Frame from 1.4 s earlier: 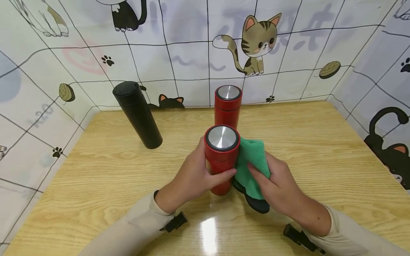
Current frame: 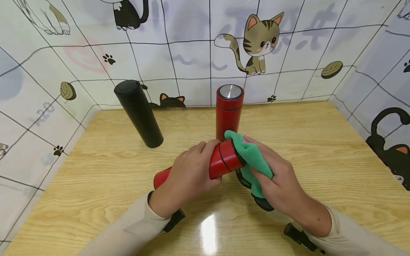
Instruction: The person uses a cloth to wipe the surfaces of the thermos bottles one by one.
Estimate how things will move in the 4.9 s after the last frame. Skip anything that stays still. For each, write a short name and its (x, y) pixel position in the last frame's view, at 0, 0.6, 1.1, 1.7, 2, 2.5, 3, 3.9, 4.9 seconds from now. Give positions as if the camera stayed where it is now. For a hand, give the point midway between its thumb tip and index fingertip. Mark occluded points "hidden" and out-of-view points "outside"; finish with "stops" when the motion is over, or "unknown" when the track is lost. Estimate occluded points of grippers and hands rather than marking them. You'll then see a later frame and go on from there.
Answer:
red thermos bottle with silver lid: (202, 167) (201, 168) (200, 166) (202, 169) (203, 168) (202, 168) (202, 166) (196, 151) (192, 151)
green cloth with dark trim: (253, 166) (254, 168) (252, 166) (255, 167) (255, 168) (254, 168) (254, 167) (245, 185) (240, 197)
left hand: (222, 160) (222, 162) (222, 162) (224, 164) (224, 163) (224, 163) (223, 161) (209, 136) (203, 138)
right hand: (249, 154) (248, 153) (249, 154) (251, 154) (251, 154) (250, 154) (251, 154) (244, 158) (237, 165)

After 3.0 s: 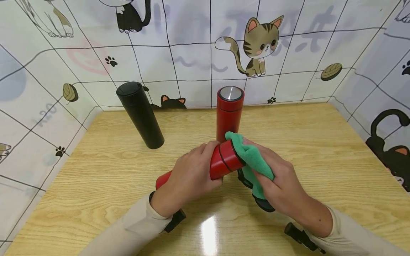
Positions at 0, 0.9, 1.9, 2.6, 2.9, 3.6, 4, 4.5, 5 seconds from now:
red thermos bottle with silver lid: (202, 166) (198, 151) (194, 151) (182, 129) (190, 120) (201, 120) stops
green cloth with dark trim: (254, 167) (245, 185) (240, 197) (240, 198) (239, 205) stops
left hand: (223, 162) (210, 136) (204, 138) (191, 118) (197, 108) (207, 108) (198, 107) (132, 98) (141, 103)
right hand: (251, 154) (245, 159) (237, 166) (238, 174) (237, 183) stops

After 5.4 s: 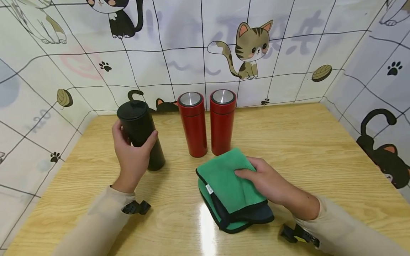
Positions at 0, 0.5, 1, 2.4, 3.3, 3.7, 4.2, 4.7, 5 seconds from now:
black thermos bottle: (142, 135) (187, 159) (215, 169) stops
green cloth with dark trim: (232, 188) (235, 178) (248, 171) (245, 175) (245, 177) (246, 176) (247, 176) (247, 175) (247, 171)
left hand: (145, 123) (191, 150) (222, 160) (220, 162) (220, 162) (221, 163) (220, 164) (216, 159) (209, 154)
right hand: (234, 169) (240, 159) (247, 153) (236, 163) (238, 164) (240, 162) (241, 162) (241, 162) (245, 160)

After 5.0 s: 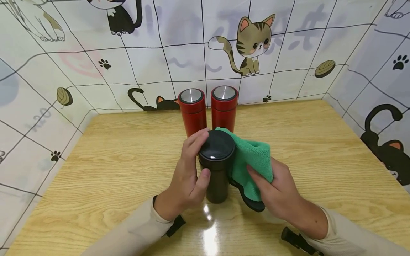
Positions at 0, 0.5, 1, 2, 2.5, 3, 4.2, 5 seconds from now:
left hand: (211, 152) (219, 158) (222, 159) (216, 157) (220, 160) (219, 161) (214, 156) (211, 152)

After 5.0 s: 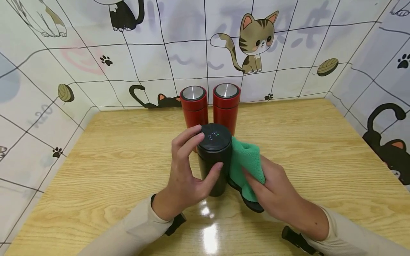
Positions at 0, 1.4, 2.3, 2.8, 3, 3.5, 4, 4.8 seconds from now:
black thermos bottle: (215, 159) (213, 159) (215, 161) (215, 160) (209, 159) (201, 162) (201, 163) (207, 159)
green cloth with dark trim: (246, 171) (246, 170) (247, 172) (252, 167) (256, 162) (246, 157) (245, 158) (244, 172)
left hand: (214, 149) (216, 149) (224, 150) (226, 154) (225, 155) (223, 155) (224, 156) (218, 151)
right hand: (242, 158) (243, 160) (243, 158) (249, 156) (256, 152) (248, 157) (250, 155) (247, 150)

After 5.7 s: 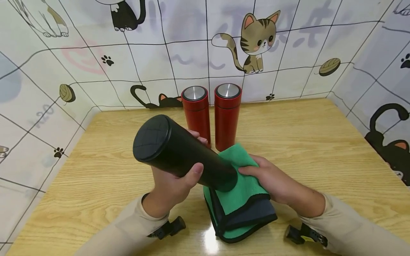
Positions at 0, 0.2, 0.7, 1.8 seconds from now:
black thermos bottle: (184, 154) (184, 156) (151, 134) (166, 119)
green cloth with dark trim: (240, 193) (239, 191) (235, 194) (237, 207)
left hand: (195, 148) (197, 148) (162, 124) (172, 105)
right hand: (236, 167) (237, 166) (235, 172) (241, 178)

